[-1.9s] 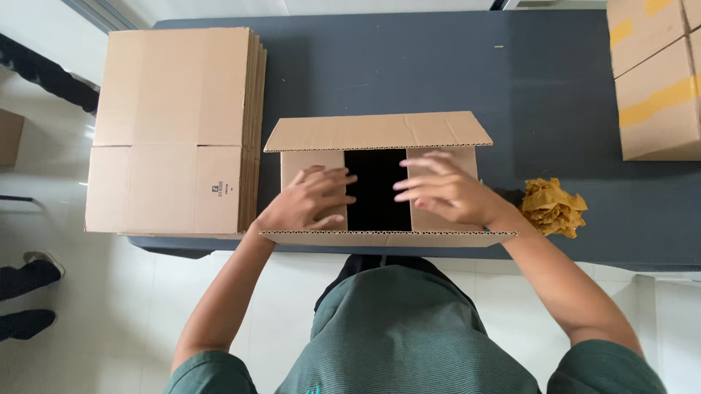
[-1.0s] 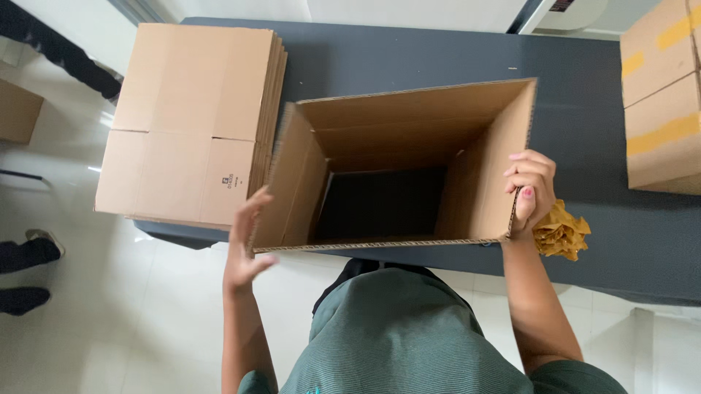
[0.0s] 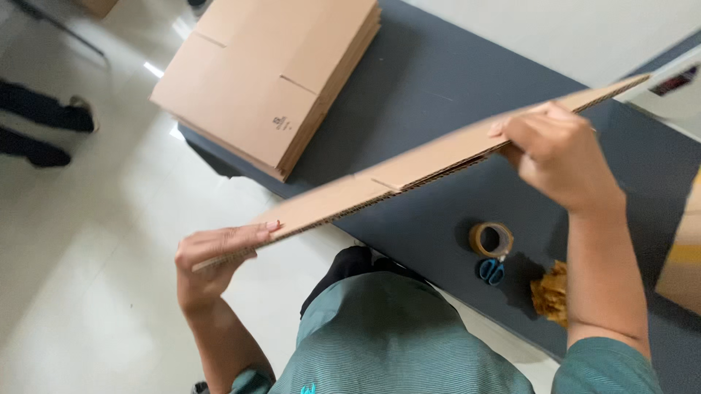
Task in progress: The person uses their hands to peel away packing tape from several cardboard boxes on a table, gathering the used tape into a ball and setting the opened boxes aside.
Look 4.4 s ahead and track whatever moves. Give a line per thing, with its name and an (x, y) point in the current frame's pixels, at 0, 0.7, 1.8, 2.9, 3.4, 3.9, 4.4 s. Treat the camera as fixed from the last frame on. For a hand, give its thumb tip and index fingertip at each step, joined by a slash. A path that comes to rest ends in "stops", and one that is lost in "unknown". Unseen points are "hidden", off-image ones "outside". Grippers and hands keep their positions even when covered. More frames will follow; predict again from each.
brown cardboard box: (405, 173) (285, 79) stops
left hand: (262, 247)/(269, 231) (274, 181)/(285, 173) (306, 180)/(303, 159) (606, 385)/outside outside outside outside
right hand: (502, 139)/(502, 140) (371, 72)/(346, 67) (372, 84)/(343, 58) outside outside outside outside

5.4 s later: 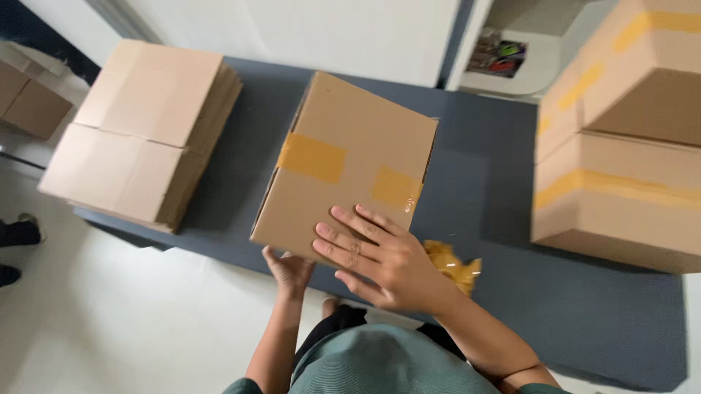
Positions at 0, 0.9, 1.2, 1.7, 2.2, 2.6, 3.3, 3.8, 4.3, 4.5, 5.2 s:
brown cardboard box: (345, 170) (310, 183) (314, 184) (315, 187) (316, 189) (316, 188) (310, 183) (296, 176) (318, 203) stops
strip of yellow packing tape: (395, 188) (257, 180) (273, 181) (277, 181) (275, 180) (275, 182) (325, 188) (235, 174) (256, 192) (260, 196) (264, 192)
strip of yellow packing tape: (312, 158) (221, 164) (221, 164) (221, 164) (221, 164) (221, 164) (221, 164) (176, 159) hidden hidden hidden
left hand: (266, 249)/(291, 214) (180, 207)/(160, 180) (255, 239)/(246, 198) (259, 254)/(249, 197) (256, 249)/(243, 193) (257, 247)/(243, 192) (248, 242)/(226, 186) (179, 196)/(186, 183) (194, 221)/(215, 218) (179, 223)/(179, 216) (254, 241)/(235, 201)
right hand: (334, 271)/(313, 242) (220, 238)/(214, 236) (277, 164)/(279, 163) (276, 160)/(276, 165) (276, 162)/(277, 169) (271, 170)/(275, 171) (347, 187)/(338, 179) (225, 172)/(245, 161) (193, 184)/(194, 178) (203, 186)/(202, 178) (218, 177)/(217, 171)

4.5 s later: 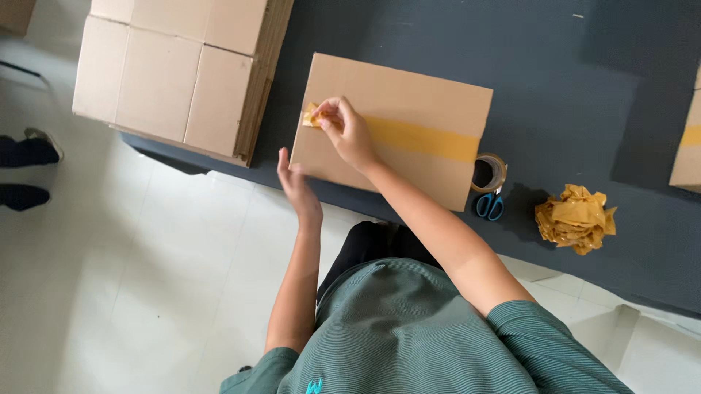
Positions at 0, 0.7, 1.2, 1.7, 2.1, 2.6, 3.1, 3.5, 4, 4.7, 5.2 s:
brown cardboard box: (391, 131) (402, 128) (407, 127) (405, 129) (407, 131) (409, 133) (411, 134) (412, 134) (413, 135) (430, 136) (413, 135)
strip of yellow packing tape: (400, 135) (413, 131) (559, 147) (517, 162) (476, 152) (524, 164) (512, 168) (489, 163) (583, 189) (613, 218) hidden
left hand: (285, 164)/(277, 153) (382, 187)/(359, 138) (389, 183)/(361, 135) (389, 185)/(362, 135) unknown
right hand: (319, 118)/(320, 109) (345, 109)/(345, 100) (652, 155)/(681, 151) (560, 147)/(571, 136) (462, 160)/(499, 126) (530, 171)/(542, 160) (524, 179)/(534, 153) (480, 174)/(488, 140) (555, 199)/(570, 188) (602, 211)/(672, 202) (527, 190)/(526, 178)

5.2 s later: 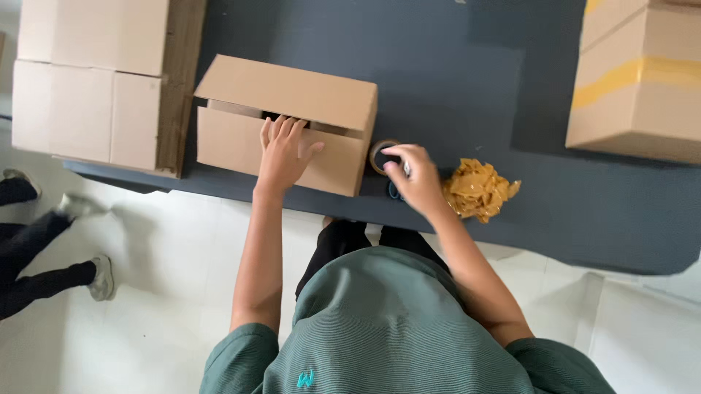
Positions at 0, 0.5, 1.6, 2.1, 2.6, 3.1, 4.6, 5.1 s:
brown cardboard box: (287, 125) (271, 113) (243, 111) (271, 116) (274, 111) (323, 111) (254, 129) (246, 121)
left hand: (324, 147)/(303, 123) (242, 138)/(252, 72) (156, 119)/(172, 131) (168, 121)/(184, 132) (162, 119)/(180, 134) (237, 186)/(239, 169) (301, 189)/(303, 145) (344, 193)/(334, 143)
right hand: (390, 162)/(388, 151) (328, 179)/(332, 178) (344, 151)/(334, 165) (312, 161)/(332, 171) (345, 156)/(340, 149) (363, 198)/(377, 193) (343, 152)/(345, 138) (349, 135)/(350, 123)

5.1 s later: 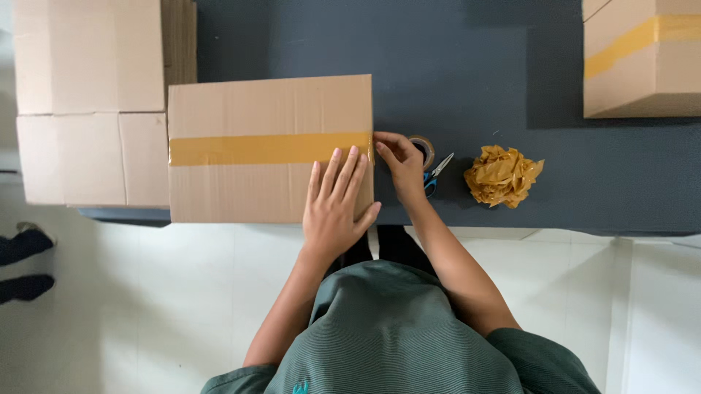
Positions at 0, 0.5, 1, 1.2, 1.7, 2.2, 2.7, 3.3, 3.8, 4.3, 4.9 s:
brown cardboard box: (272, 149) (285, 151) (282, 154) (277, 157) (269, 156) (268, 161) (255, 154) stops
strip of yellow packing tape: (271, 149) (277, 147) (274, 145) (274, 144) (248, 163) outside (108, 136) (83, 137) (113, 139) (366, 191) (532, 209)
left hand: (381, 206)/(366, 158) (382, 201)/(371, 157) (380, 199)/(369, 157) (379, 199)/(368, 159) (335, 176)/(288, 138) (171, 162)/(158, 141) (96, 154)/(143, 137) (6, 164)/(51, 131) (83, 125)/(141, 107) (334, 191)/(321, 149) (490, 224)/(508, 222)
right hand: (374, 145)/(373, 132) (384, 157)/(383, 151) (384, 159)/(377, 158) (378, 153)/(377, 157) (334, 154)/(332, 148) (48, 163)/(33, 149) (78, 123)/(89, 124) (137, 127)/(147, 126) (129, 153)/(162, 139) (417, 182)/(426, 185) (562, 198)/(568, 195)

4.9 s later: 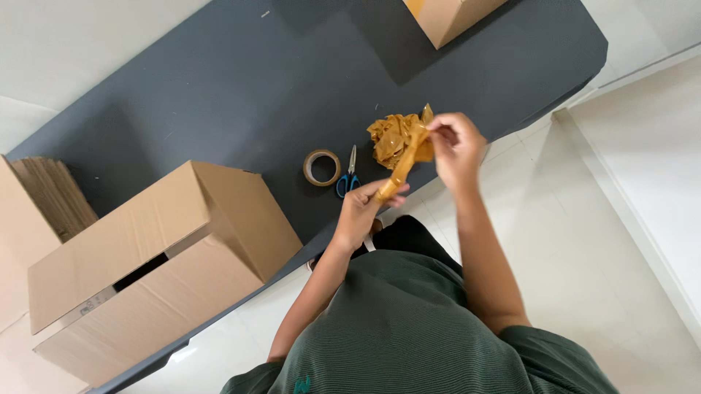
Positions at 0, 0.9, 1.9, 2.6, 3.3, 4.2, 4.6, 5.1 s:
brown cardboard box: (164, 268) (164, 268) (164, 268) (142, 253) (147, 232) (147, 224) (162, 215) (134, 246)
strip of yellow packing tape: (404, 162) (404, 132) hidden hidden hidden hidden hidden hidden
crumpled ball of yellow tape: (396, 139) (398, 143) (382, 145) (296, 191) stops
left hand: (389, 193)/(401, 182) (391, 164)/(386, 130) (329, 213)/(325, 185) (11, 376)/(26, 351) (16, 381)/(52, 347) outside/(22, 374) outside/(76, 369) outside
right hand: (429, 134)/(427, 131) (416, 134)/(411, 130) (393, 137)/(393, 96) (226, 264)/(219, 262) (258, 224)/(248, 222) (192, 148)/(206, 164) (106, 186)/(99, 147) (127, 153)/(111, 193)

